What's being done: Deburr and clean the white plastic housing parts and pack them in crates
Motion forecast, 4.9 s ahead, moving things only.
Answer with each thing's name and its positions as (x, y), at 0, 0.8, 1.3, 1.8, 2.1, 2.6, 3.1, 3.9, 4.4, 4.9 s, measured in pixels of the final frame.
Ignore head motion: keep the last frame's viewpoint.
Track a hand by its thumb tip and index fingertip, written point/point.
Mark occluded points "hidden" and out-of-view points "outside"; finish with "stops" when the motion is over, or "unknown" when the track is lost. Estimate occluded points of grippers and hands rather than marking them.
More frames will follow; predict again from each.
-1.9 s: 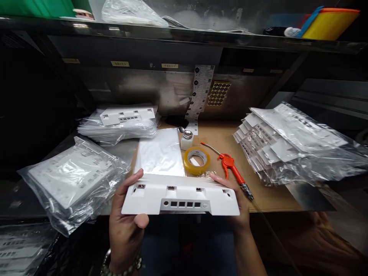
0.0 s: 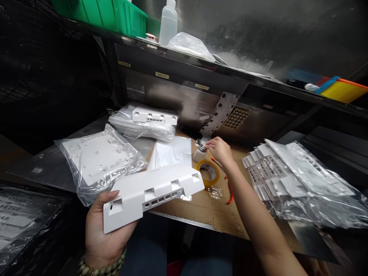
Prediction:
white plastic housing: (153, 193) (153, 188) (157, 190) (158, 190) (163, 192) (170, 191) (169, 188) (177, 191) (171, 190) (179, 195)
small white wipe: (205, 146) (191, 176) (189, 188) (191, 190) (197, 190) (177, 206) (175, 209) (225, 199) (218, 205) (230, 192)
left hand: (122, 193)/(124, 173) (125, 196)/(123, 178) (135, 210)/(125, 195) (137, 210)/(129, 196) (138, 203)/(133, 180) (139, 196)/(141, 180) (149, 202)/(145, 190) (138, 184)/(151, 174) (125, 181)/(145, 172) (105, 203)/(141, 178)
right hand: (207, 145)/(205, 146) (196, 181)/(194, 176) (191, 192)/(189, 190) (193, 194)/(190, 192) (200, 192)/(198, 189) (180, 210)/(178, 205) (179, 210)/(176, 208) (222, 201)/(225, 203) (219, 209)/(220, 209) (233, 191)/(224, 187)

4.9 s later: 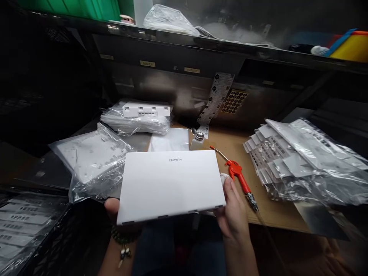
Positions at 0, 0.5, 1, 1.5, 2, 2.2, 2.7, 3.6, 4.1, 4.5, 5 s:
white plastic housing: (171, 185) (175, 187) (179, 192) (180, 186) (198, 187) (201, 187) (180, 174) hidden hidden (162, 196) (178, 198)
small white wipe: (224, 178) (226, 180) (228, 181) (245, 180) (245, 179) (251, 184) (229, 184) (221, 187) (216, 188) (230, 157) (233, 160)
left hand: (98, 198)/(132, 173) (109, 204)/(141, 178) (147, 174)/(152, 166) (152, 194)/(160, 184) (141, 195)/(166, 173) (137, 167)/(159, 159) (164, 176)/(167, 157) unknown
right hand: (227, 176)/(220, 173) (228, 178)/(220, 175) (232, 180)/(224, 180) (257, 176)/(244, 178) (253, 174)/(241, 186) (257, 179)/(243, 184) (229, 189)/(230, 184) (223, 192)/(221, 189) (220, 194)/(217, 189) (236, 161)/(234, 157) (234, 160)/(234, 159)

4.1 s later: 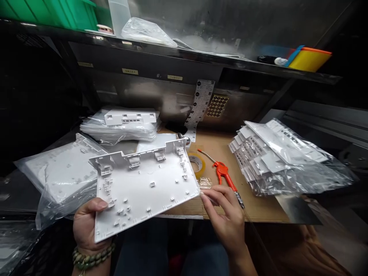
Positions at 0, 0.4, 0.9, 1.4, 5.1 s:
white plastic housing: hidden (150, 206) (164, 206) (167, 215) (133, 235)
small white wipe: (201, 192) (209, 161) (215, 163) (170, 170) (192, 167)
right hand: (206, 198)/(202, 193) (216, 164)/(214, 161) (216, 163)/(215, 162) (171, 176)/(166, 171) (223, 165)/(229, 165)

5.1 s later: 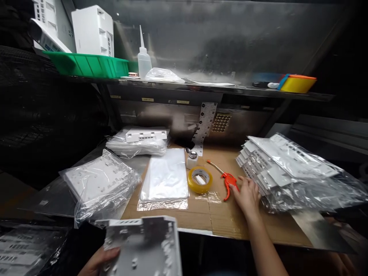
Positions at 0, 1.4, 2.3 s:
white plastic housing: (144, 247) (229, 217) (228, 216)
left hand: (120, 248)/(125, 230) (158, 186)/(160, 187) (160, 183)/(160, 179)
right hand: (229, 178)/(236, 179) (256, 221)/(245, 218) (253, 222)/(242, 222)

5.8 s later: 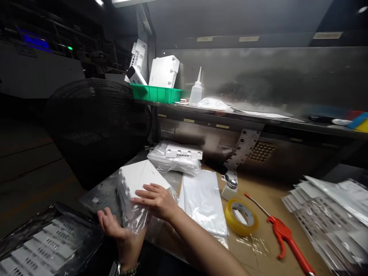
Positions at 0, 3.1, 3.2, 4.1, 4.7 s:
white plastic housing: hidden (243, 243) (239, 242) (255, 258) (250, 255)
clear plastic bag: (138, 205) (151, 203) stops
left hand: (150, 213)/(108, 216) (233, 248)/(200, 200) (234, 243)/(202, 203) outside/(211, 212) (190, 217)/(213, 209)
right hand: (141, 203)/(133, 200) outside/(302, 257) outside/(302, 257) outside/(290, 256) outside/(316, 275)

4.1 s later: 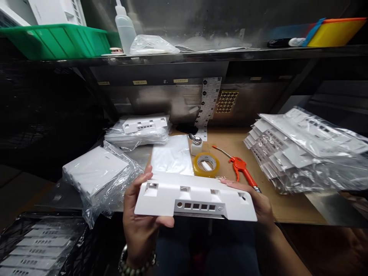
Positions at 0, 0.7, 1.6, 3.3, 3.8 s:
white plastic housing: (195, 198) (197, 195) (185, 198) (197, 203) (159, 189)
left hand: (174, 221)/(147, 176) (140, 185)/(166, 170) (129, 189)/(162, 182) (137, 192)/(163, 190) (131, 192)/(141, 174)
right hand: (234, 198)/(230, 184) (243, 202)/(247, 191) (242, 211)/(231, 192) unknown

